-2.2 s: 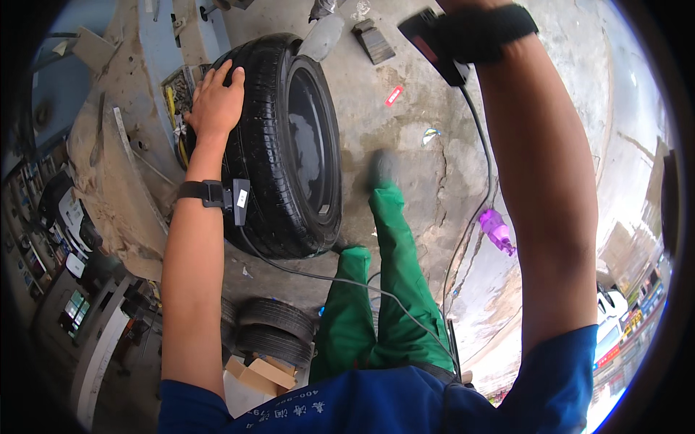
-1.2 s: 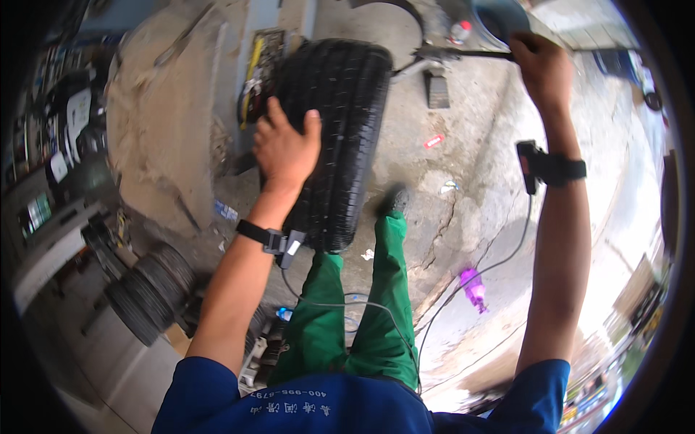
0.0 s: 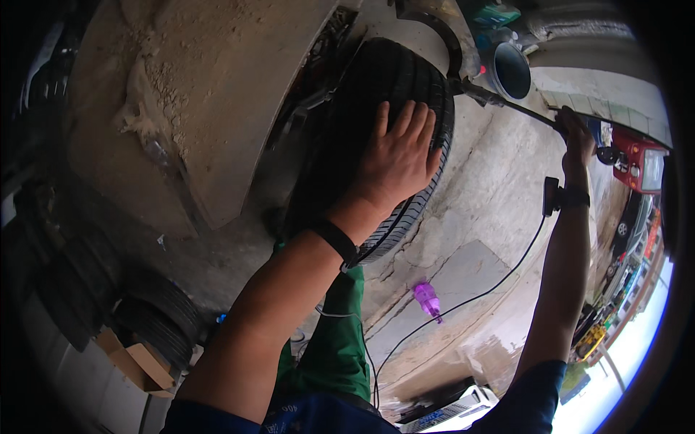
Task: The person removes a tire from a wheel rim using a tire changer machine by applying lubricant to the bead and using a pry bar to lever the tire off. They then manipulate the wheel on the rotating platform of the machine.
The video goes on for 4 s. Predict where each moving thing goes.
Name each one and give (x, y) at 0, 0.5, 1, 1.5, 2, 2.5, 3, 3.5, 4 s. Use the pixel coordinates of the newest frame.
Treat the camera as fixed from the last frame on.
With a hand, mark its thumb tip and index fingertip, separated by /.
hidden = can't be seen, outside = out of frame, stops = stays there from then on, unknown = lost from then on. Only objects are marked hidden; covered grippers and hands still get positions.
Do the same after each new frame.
black tire on dark rim: (375, 146) (404, 165) (394, 160) (396, 155) (404, 160) (404, 162) (399, 162) stops
left hand: (425, 144)/(413, 106) (402, 133)/(407, 106) (376, 134)/(390, 100) (381, 150)/(386, 105) (389, 157)/(390, 111) (388, 159)/(390, 112) (382, 160)/(385, 113) unknown
right hand: (561, 93)/(555, 82) (561, 83)/(550, 81) (557, 76)/(547, 71) (557, 81)/(547, 80) (562, 92)/(552, 90) (552, 85)/(543, 84) (560, 87)/(544, 81) (562, 88)/(544, 81) (581, 101)/(560, 84)

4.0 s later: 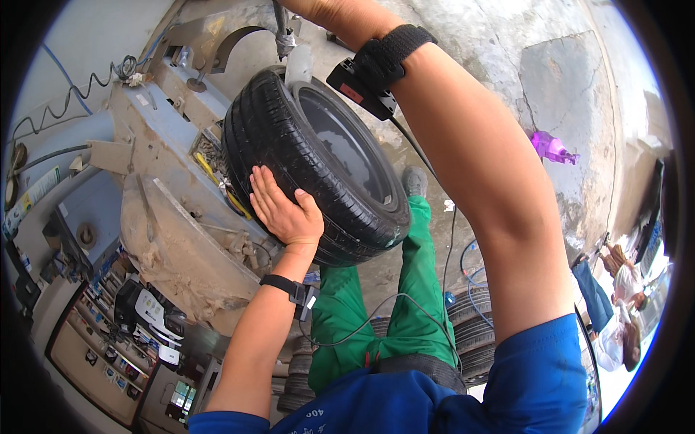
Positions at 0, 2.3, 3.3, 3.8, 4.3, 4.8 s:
black tire on dark rim: (315, 166) (301, 170) (305, 172) (341, 208) (358, 225) (389, 220)
bead breaker arm with blade and lever handle: (286, 43) (306, 55) (316, 9) stops
left hand: (298, 187)/(263, 166) (295, 189)/(263, 167) (332, 219)/(296, 201) (404, 267)/(377, 258) (320, 265)/(323, 255) (341, 254)/(360, 247)
right hand: outside outside outside (369, 153)/(371, 157) (400, 204)/(393, 205) (416, 194)/(409, 199)

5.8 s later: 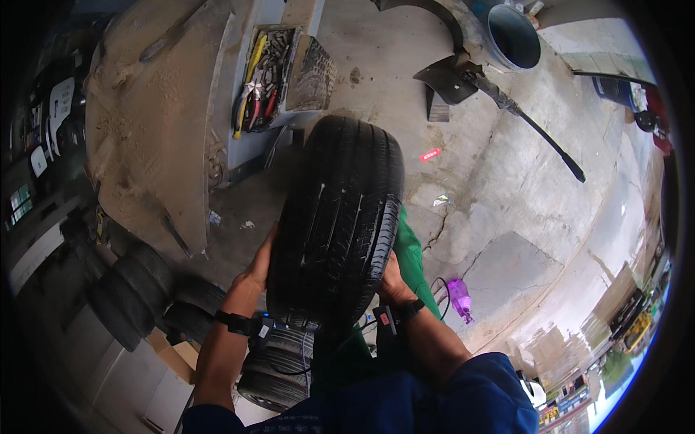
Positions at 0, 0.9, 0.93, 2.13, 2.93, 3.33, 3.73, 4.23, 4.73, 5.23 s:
black tire on dark rim: (337, 220) (375, 148) (375, 154) (370, 181) (355, 173) (355, 170) (354, 172) (354, 169) (337, 182) (351, 186)
bead breaker arm with blade and lever handle: (468, 74) (468, 74) (466, 74) (441, 59) (445, 62) (446, 65) (446, 65) (438, 65) (413, 71) (405, 89)
left hand: (265, 223)/(289, 225) (363, 170)/(371, 129) (367, 171)/(375, 130) (361, 153)/(371, 120) (367, 157)/(374, 120) (365, 160)/(373, 122) (366, 161)/(375, 123) (360, 163)/(369, 126) (356, 158)/(365, 124) (358, 146)/(369, 115)
right hand: (359, 248)/(354, 240) (560, 157)/(553, 156) (571, 152)/(562, 148) (574, 54)/(551, 50) (576, 57)/(549, 51) (573, 55)/(548, 51) (571, 57)/(545, 51) (545, 41)/(513, 41) (532, 45)/(501, 46) (553, 47)/(527, 46)

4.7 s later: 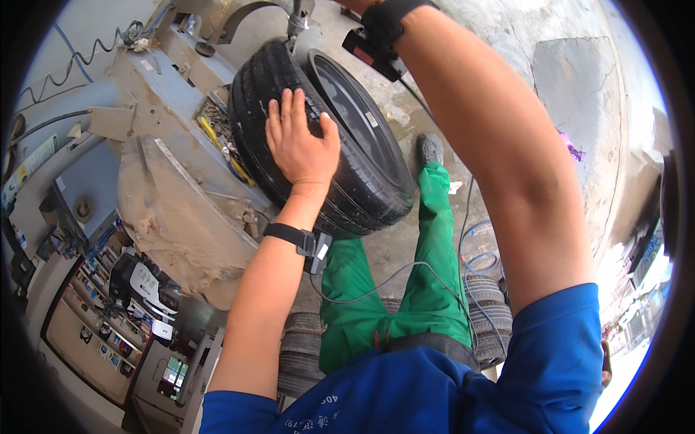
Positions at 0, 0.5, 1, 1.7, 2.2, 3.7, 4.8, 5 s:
black tire on dark rim: (323, 139) (336, 132) (328, 130) (295, 152) (333, 155) (329, 137) (367, 170) (374, 172)
bead breaker arm with blade and lever handle: (299, 20) (317, 33) (316, 31) outside stops
left hand: (317, 111)/(294, 87) (307, 103)/(288, 80) (302, 117)/(291, 90) (330, 97)/(312, 76) (340, 150)/(284, 150) (359, 151)/(303, 153) (430, 282)/(401, 280) (431, 288)/(407, 289)
right hand: outside outside outside (386, 110)/(381, 119) (421, 102)/(406, 99) (402, 106)/(407, 108) (389, 142)/(387, 154) (404, 174)/(401, 163)

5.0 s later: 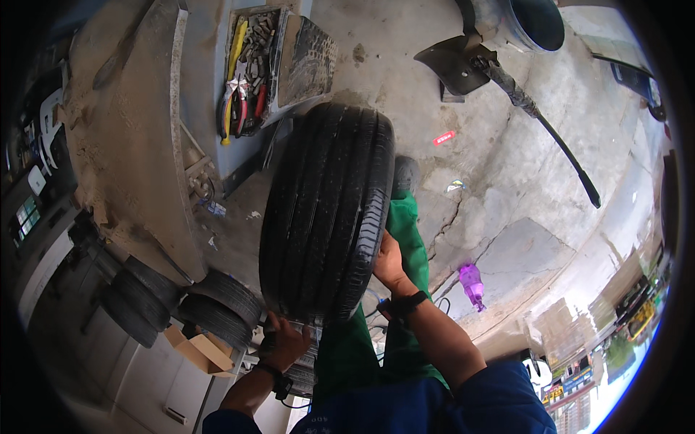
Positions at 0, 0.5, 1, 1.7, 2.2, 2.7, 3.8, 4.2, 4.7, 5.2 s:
black tire on dark rim: (328, 212) (332, 224) (332, 231) (332, 182) (376, 174) (356, 241) (358, 272) (333, 244) (346, 232) (346, 238)
left hand: (305, 334)/(281, 320) (281, 323)/(269, 299) (283, 331)/(266, 310) (256, 231)/(269, 217) (306, 212)/(312, 189) (270, 239)/(275, 216) (250, 258)/(280, 218) (264, 248)/(278, 231) (287, 238)/(309, 220) (301, 247)/(312, 224)
right hand: (360, 247)/(363, 233) (362, 280)/(366, 265) (363, 290)/(364, 282) (391, 232)/(377, 224) (434, 210)/(418, 193) (454, 214)/(438, 198) (453, 279)/(434, 262) (408, 246)/(393, 231) (429, 268)/(425, 223) (439, 275)/(432, 229)

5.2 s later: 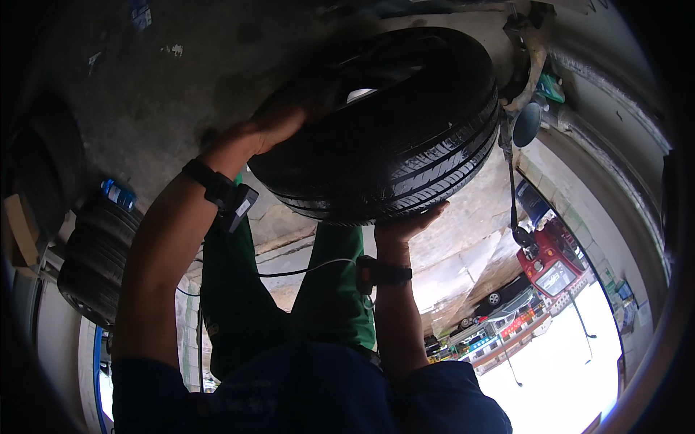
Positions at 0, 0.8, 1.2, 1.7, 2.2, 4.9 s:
black tire on dark rim: (378, 128) (405, 131) (389, 125) (365, 96) (387, 58) (494, 133)
left hand: (336, 97)/(330, 89) (323, 127)/(321, 123) (278, 133)/(283, 121) (227, 121)/(227, 102) (267, 47)/(264, 54) (486, 133)/(520, 108)
right hand: (456, 210)/(439, 175) (447, 218)/(421, 180) (420, 212)/(389, 177) (405, 198)/(374, 164) (409, 161)/(385, 137) (590, 198)/(581, 185)

